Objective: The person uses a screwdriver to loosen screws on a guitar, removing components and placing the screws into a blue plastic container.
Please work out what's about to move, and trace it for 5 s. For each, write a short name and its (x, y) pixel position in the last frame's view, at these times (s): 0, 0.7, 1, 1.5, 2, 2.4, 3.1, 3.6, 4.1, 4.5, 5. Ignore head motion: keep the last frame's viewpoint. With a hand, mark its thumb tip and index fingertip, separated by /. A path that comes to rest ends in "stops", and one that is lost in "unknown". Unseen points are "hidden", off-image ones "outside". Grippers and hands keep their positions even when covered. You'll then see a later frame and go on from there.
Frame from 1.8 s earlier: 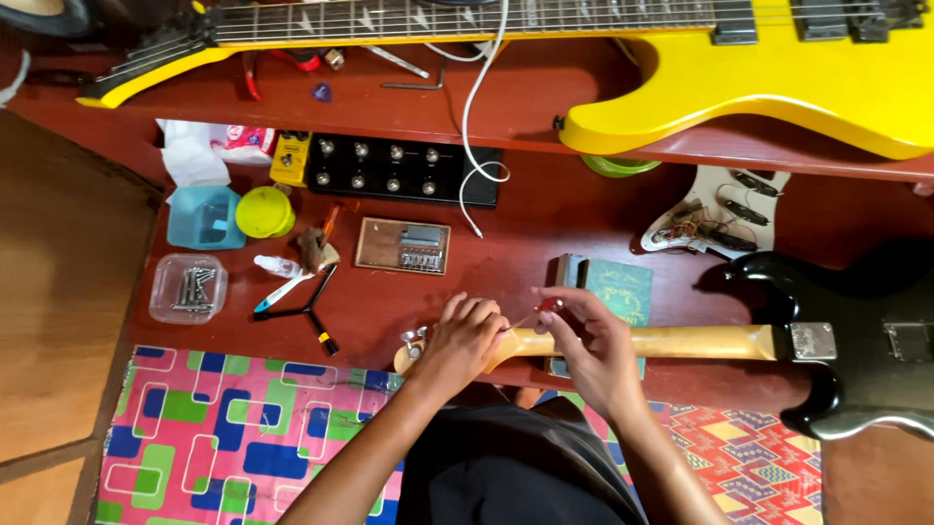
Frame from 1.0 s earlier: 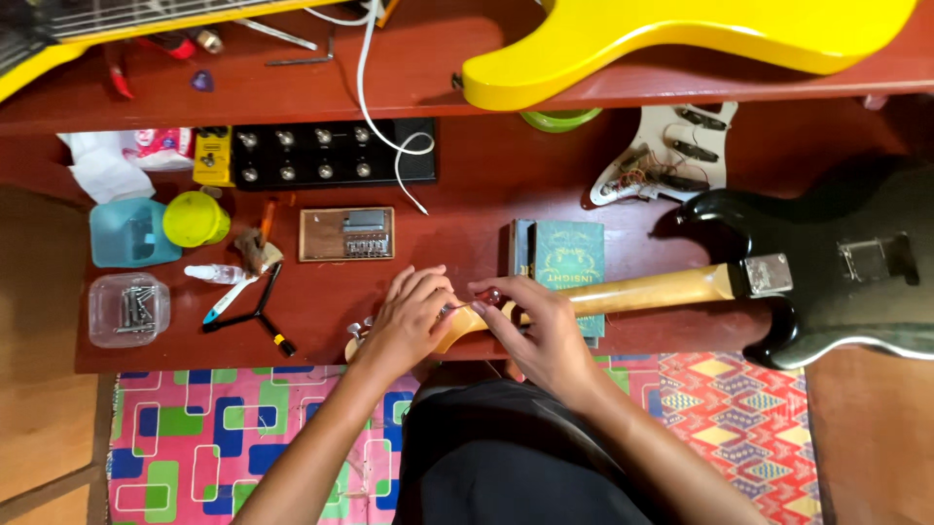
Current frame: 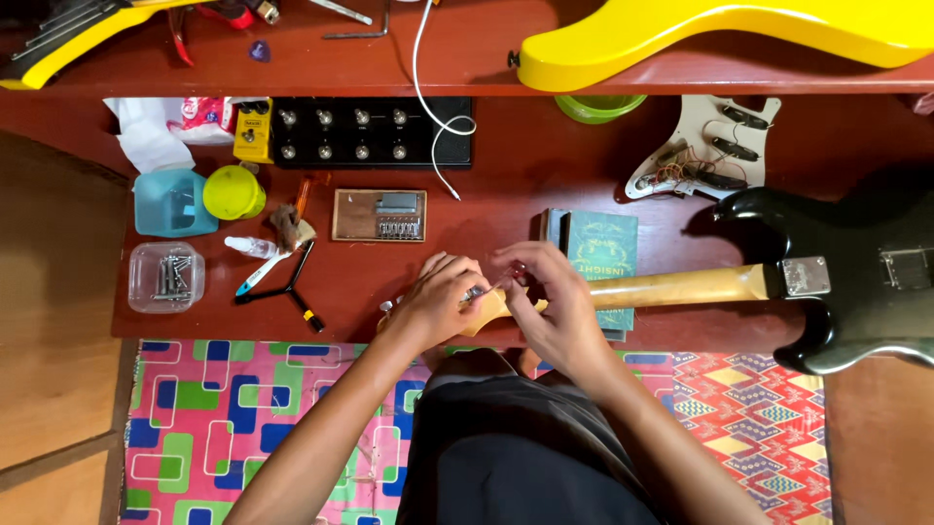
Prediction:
red-handled screwdriver: (505, 281) (506, 263) (506, 270) (547, 251) (281, 333) (240, 314) (216, 270) (224, 374) (257, 342) (253, 332) (132, 339)
blue plastic container: (174, 203) (174, 203) (174, 203) (174, 203) (174, 203) (174, 203) (142, 191) (146, 301) (168, 287) (161, 276) (161, 276)
clear plastic container of screws: (166, 277) (166, 277) (166, 277) (166, 277) (166, 277) (166, 277) (170, 262) (165, 209) stops
left hand: (483, 301)/(482, 289) (480, 303)/(479, 294) (479, 302)/(479, 296) (483, 300)/(481, 293) (168, 297)/(165, 291) (123, 305)/(112, 301) (135, 297)/(128, 297) (131, 251)/(122, 251) (105, 248)/(96, 250) (114, 294)/(111, 295) (101, 343)/(107, 326)
right hand: (507, 278)/(496, 259) (517, 267)/(516, 228) (514, 268)/(509, 240) (555, 254)/(537, 238) (260, 335)/(275, 325) (184, 279)/(180, 251) (156, 243)/(161, 236) (166, 350)/(175, 340) (204, 327)/(207, 325) (198, 319)/(197, 312) (125, 339)/(126, 304)

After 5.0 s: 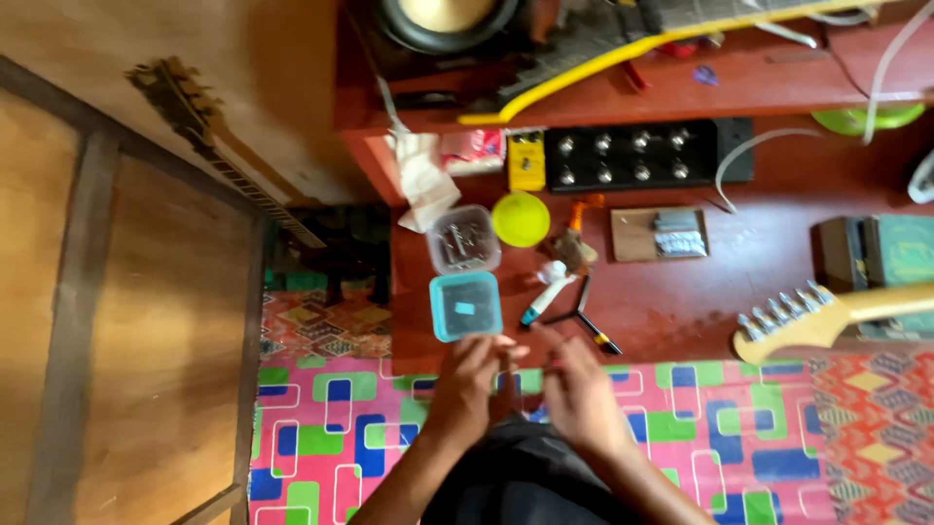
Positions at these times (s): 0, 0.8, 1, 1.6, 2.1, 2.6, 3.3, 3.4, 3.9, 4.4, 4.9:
red-handled screwdriver: (556, 363) outside outside outside outside outside outside outside outside stops
left hand: (506, 371)/(521, 352) (825, 309)/(831, 287) (823, 294)/(827, 284) (813, 295)/(816, 284) outside outside outside outside outside outside outside
right hand: (549, 364)/(536, 328) outside/(923, 308) outside/(918, 309) outside/(928, 305) outside outside (933, 298)/outside outside outside outside outside

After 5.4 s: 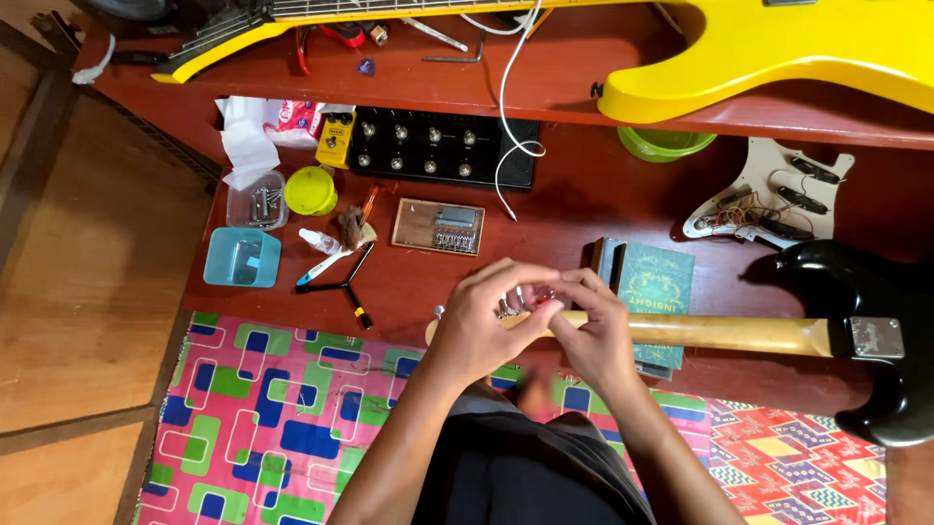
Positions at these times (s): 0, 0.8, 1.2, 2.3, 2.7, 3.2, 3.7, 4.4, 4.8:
red-handled screwdriver: (541, 298) (553, 293) (552, 285) (568, 311) (582, 330) (590, 291) (567, 320) (264, 310) (269, 299)
left hand: (551, 305)/(553, 281) (510, 319)/(512, 309) (509, 319)/(512, 313) (508, 316)/(508, 325) (512, 314)/(512, 315) (518, 317)/(511, 314) (444, 312)/(442, 312) (213, 263)/(212, 266) (202, 257)/(202, 262)
right hand: (538, 302)/(537, 286) (548, 298)/(549, 278) (547, 295)/(560, 249) (594, 322)/(590, 307) (618, 346)/(622, 330) (601, 291)/(596, 276) (570, 315)/(559, 310) (248, 315)/(259, 302) (253, 301)/(267, 290)

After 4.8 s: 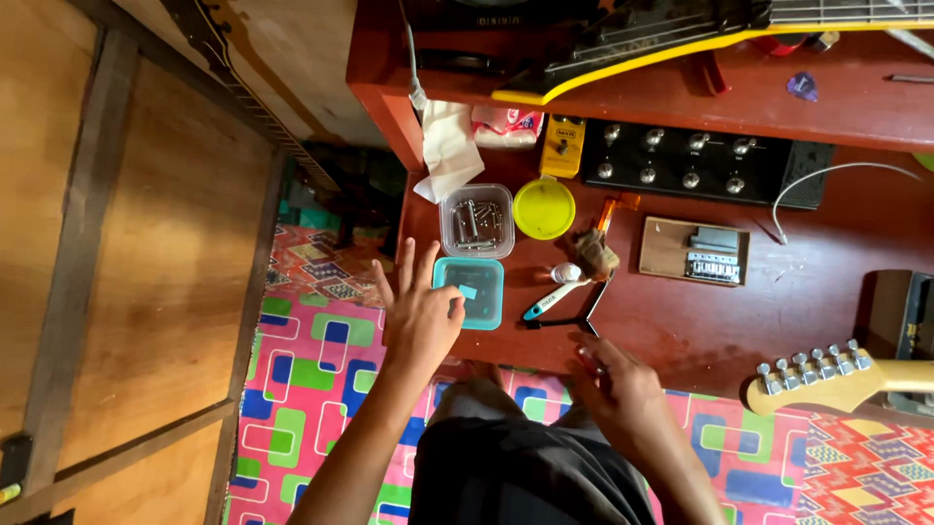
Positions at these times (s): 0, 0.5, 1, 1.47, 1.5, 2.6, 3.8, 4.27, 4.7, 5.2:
red-handled screwdriver: (591, 365) (858, 433) outside outside outside outside outside outside outside outside
left hand: (458, 299)/(457, 306) (774, 427)/(777, 420) (828, 354)/(821, 348) (858, 391)/(862, 386) (858, 391)/(863, 387) outside outside outside outside outside
right hand: (575, 369)/(572, 349) (889, 424)/(843, 424) outside outside outside outside outside outside outside outside

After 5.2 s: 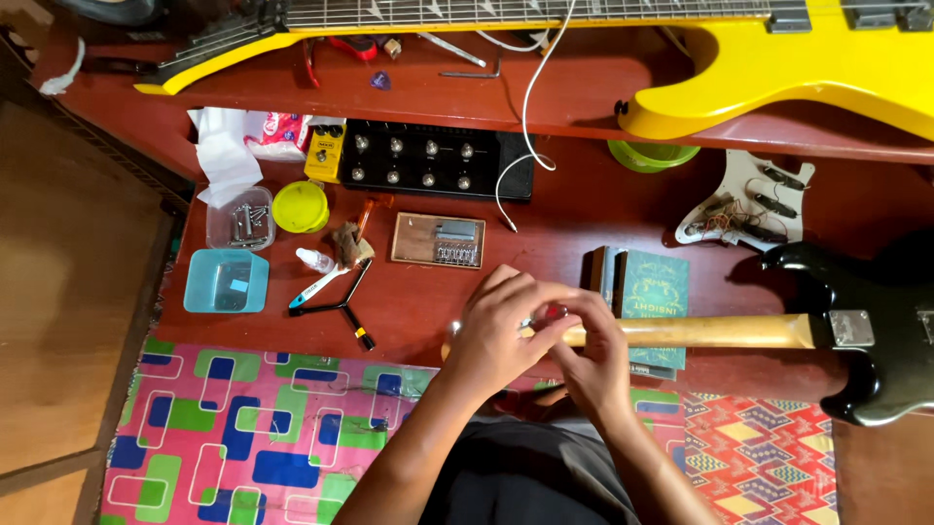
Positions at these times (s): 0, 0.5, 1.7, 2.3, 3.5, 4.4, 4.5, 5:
red-handled screwdriver: (550, 312) (550, 315) (561, 314) (594, 335) (642, 339) (398, 316) (366, 314) (344, 367)
left hand: (570, 317)/(572, 297) (566, 322)/(559, 305) (512, 336)/(510, 331) (512, 331)/(509, 336) (516, 337)/(512, 337) (225, 305)/(225, 305) (202, 298)/(202, 300) (199, 289)/(201, 290)
right hand: (542, 327)/(550, 305) (545, 322)/(552, 305) (568, 314)/(567, 299) (616, 333)/(616, 329) (654, 328)/(649, 310) (388, 322)/(391, 299) (355, 312)/(362, 290) (347, 334)/(354, 313)

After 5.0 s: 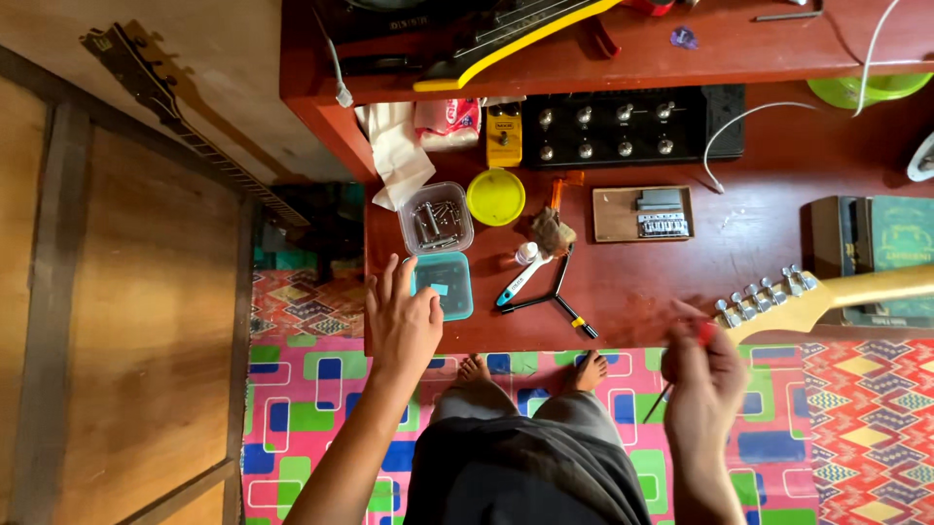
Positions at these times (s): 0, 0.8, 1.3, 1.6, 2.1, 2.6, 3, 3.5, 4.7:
red-handled screwdriver: (686, 365) (883, 320) (886, 304) (870, 299) outside (920, 284) (909, 284) (923, 286) (917, 296)
left hand: (434, 299)/(434, 299) (772, 305)/(773, 272) (791, 310)/(787, 309) (792, 310)/(790, 305) outside outside outside outside outside
right hand: (678, 329)/(673, 305) (920, 315)/(883, 313) (906, 293)/(887, 298) (869, 296)/(867, 294) (883, 285)/(887, 274) (866, 294)/(878, 274) (850, 295)/(867, 276) (864, 297)/(879, 274) (858, 313)/(867, 287)

